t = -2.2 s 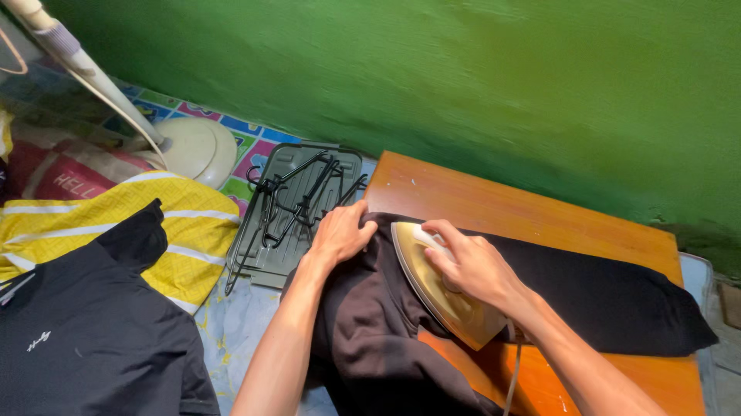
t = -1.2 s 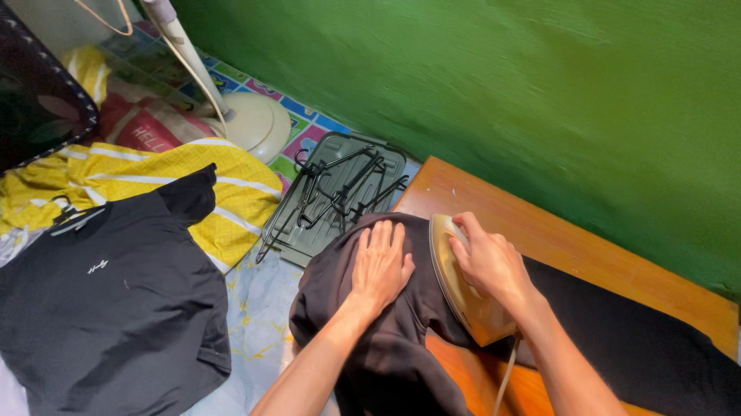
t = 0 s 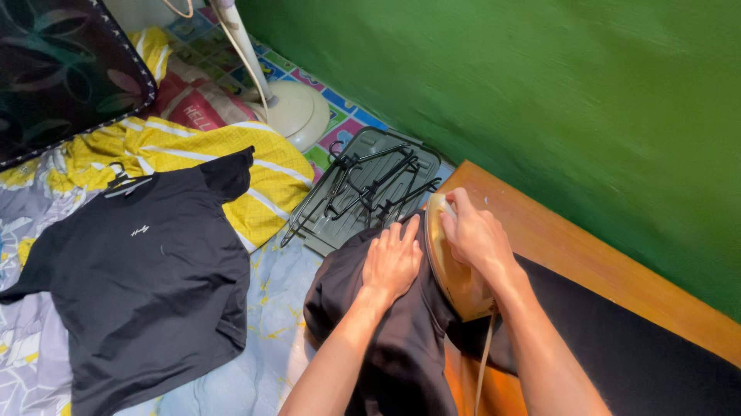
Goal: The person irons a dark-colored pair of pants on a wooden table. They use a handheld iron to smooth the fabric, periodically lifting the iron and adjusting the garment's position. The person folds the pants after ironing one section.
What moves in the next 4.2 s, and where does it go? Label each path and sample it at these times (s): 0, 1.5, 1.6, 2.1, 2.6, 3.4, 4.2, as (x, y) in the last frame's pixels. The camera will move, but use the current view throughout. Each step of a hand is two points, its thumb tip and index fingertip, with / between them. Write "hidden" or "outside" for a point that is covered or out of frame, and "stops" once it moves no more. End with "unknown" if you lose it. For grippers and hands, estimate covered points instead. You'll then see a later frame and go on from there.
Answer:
yellow and white clothes iron: (457, 260) (486, 313) (480, 306) (447, 257) (472, 291) (484, 311) (473, 296)
left hand: (417, 245)/(414, 215) (406, 242)/(403, 215) (407, 241)/(397, 218) (408, 241)/(397, 231) (411, 261)/(389, 219) (417, 286)/(403, 227) (414, 256)/(411, 223)
right hand: (444, 213)/(451, 195) (468, 288)/(465, 261) (456, 276)/(451, 246) (431, 220)/(435, 206) (451, 259)/(447, 235) (457, 289)/(449, 263) (450, 256)/(454, 237)

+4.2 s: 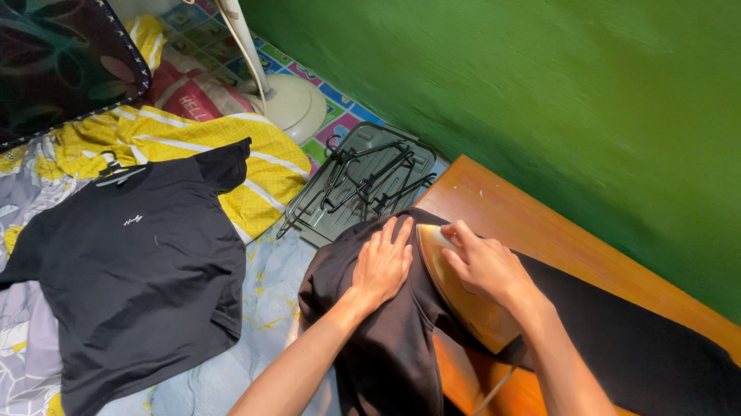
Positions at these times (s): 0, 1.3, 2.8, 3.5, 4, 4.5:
yellow and white clothes iron: (467, 289) (471, 295) (504, 305) (494, 280) (540, 342) (534, 305)
left hand: (410, 250)/(408, 218) (418, 257)/(413, 224) (450, 269)/(457, 236) (462, 283)/(458, 237) (469, 284)/(461, 234) (476, 298)/(476, 246)
right hand: (446, 250)/(450, 232) (456, 254)/(464, 236) (491, 256)/(499, 240) (492, 237)/(502, 220) (531, 298)/(539, 281) (534, 258)/(548, 240)

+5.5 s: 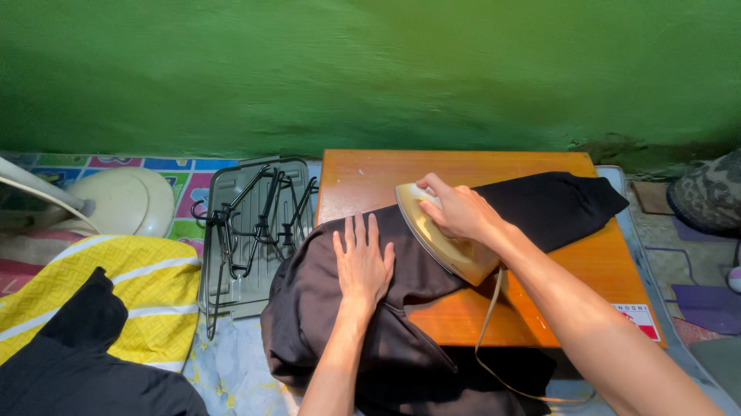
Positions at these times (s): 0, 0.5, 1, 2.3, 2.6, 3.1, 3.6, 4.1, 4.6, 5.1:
yellow and white clothes iron: (445, 235) (426, 242) (406, 220) (438, 209) (444, 226) (460, 213) (493, 242) (475, 211) (518, 226) (509, 217)
left hand: (391, 245)/(369, 215) (378, 231)/(361, 197) (377, 225)/(357, 191) (401, 237)/(388, 202) (406, 231)/(383, 209) (424, 238)/(410, 201) (430, 236)/(412, 207) (443, 239)/(427, 203) (453, 243)/(436, 203) (457, 231)/(435, 209)
right hand: (423, 203)/(425, 186) (404, 212)/(403, 197) (383, 187)/(387, 172) (414, 174)/(417, 158) (424, 198)/(425, 183) (438, 181)/(439, 165) (467, 218)/(464, 198) (449, 176)/(448, 160) (494, 199)/(489, 180) (485, 184)/(484, 164)

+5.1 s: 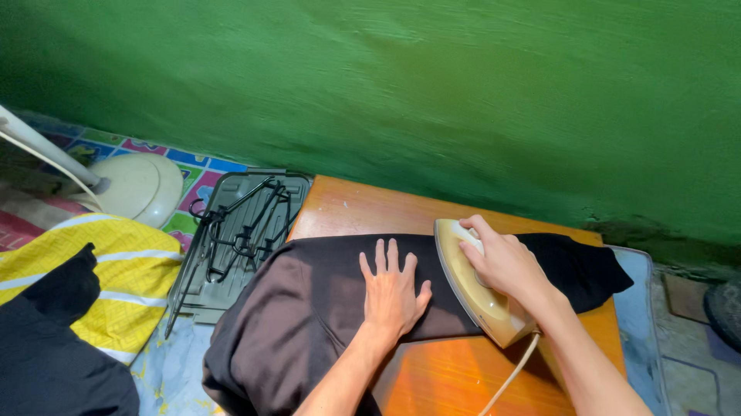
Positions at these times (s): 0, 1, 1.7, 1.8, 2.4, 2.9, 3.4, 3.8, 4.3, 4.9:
yellow and white clothes iron: (482, 283) (503, 268) (383, 309) (381, 306) (369, 295) (382, 327) (343, 315) (376, 350) (360, 324) (365, 327)
left hand: (427, 286)/(410, 258) (399, 291)/(391, 259) (330, 297)/(309, 261) (330, 294)/(309, 257) (336, 359)/(340, 340) (334, 372)/(328, 354) (332, 371)/(327, 362) (328, 370)/(326, 357) (341, 351)/(314, 304) (345, 349)/(308, 287)
right hand: (462, 243)/(466, 223) (487, 230)/(493, 210) (355, 277)/(353, 253) (356, 279)/(357, 260) (342, 268)/(342, 250) (353, 298)/(351, 276) (318, 275)/(322, 256) (350, 321)/(348, 298) (332, 287)/(335, 266) (337, 290)/(341, 271)

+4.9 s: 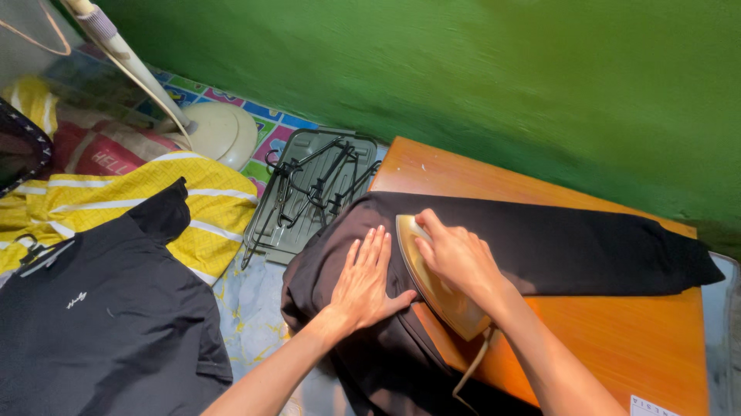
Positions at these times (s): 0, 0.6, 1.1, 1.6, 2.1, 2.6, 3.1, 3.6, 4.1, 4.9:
yellow and white clothes iron: (440, 277) (462, 287) (464, 288) (455, 261) (476, 273) (483, 280) (484, 252) (502, 284) (502, 257) (519, 289)
left hand: (412, 295)/(384, 233) (414, 294)/(386, 231) (415, 287)/(391, 230) (419, 301)/(403, 233) (422, 306)/(412, 222) (417, 304)/(421, 223) (419, 307)/(424, 225) (456, 269)/(430, 219) (458, 290)/(452, 236) (469, 265)/(463, 224)
right hand: (417, 239)/(422, 222) (440, 251)/(443, 231) (442, 249)/(446, 230) (440, 219)/(447, 204) (461, 232)/(467, 215) (471, 239)/(478, 220) (475, 208)/(486, 195) (492, 244)/(501, 225) (498, 212)/(509, 198) (511, 248)/(521, 229)

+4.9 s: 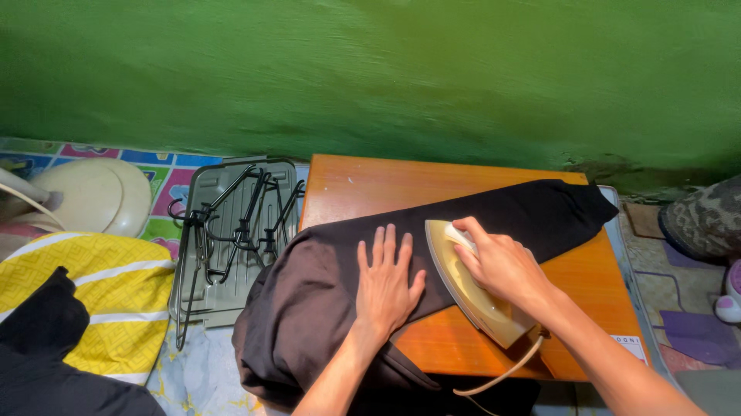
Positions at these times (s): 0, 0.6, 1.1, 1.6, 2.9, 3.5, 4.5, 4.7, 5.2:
yellow and white clothes iron: (476, 283) (462, 255) (479, 268) (486, 285) (491, 244) (508, 286) (495, 284) (481, 250) (491, 298)
left hand: (424, 273)/(407, 234) (434, 276)/(416, 237) (433, 275)/(419, 235) (432, 272)/(424, 248) (442, 271)/(433, 233) (444, 271)/(436, 231) (448, 270)/(440, 230) (449, 270)/(441, 230) (441, 268)/(440, 231)
right hand: (457, 246)/(460, 225) (446, 215)/(450, 196) (463, 228)/(467, 209) (467, 248)/(471, 227) (480, 204)/(488, 185) (497, 244)/(506, 224) (483, 244)/(490, 225) (474, 206)/(488, 190) (475, 259)/(480, 235)

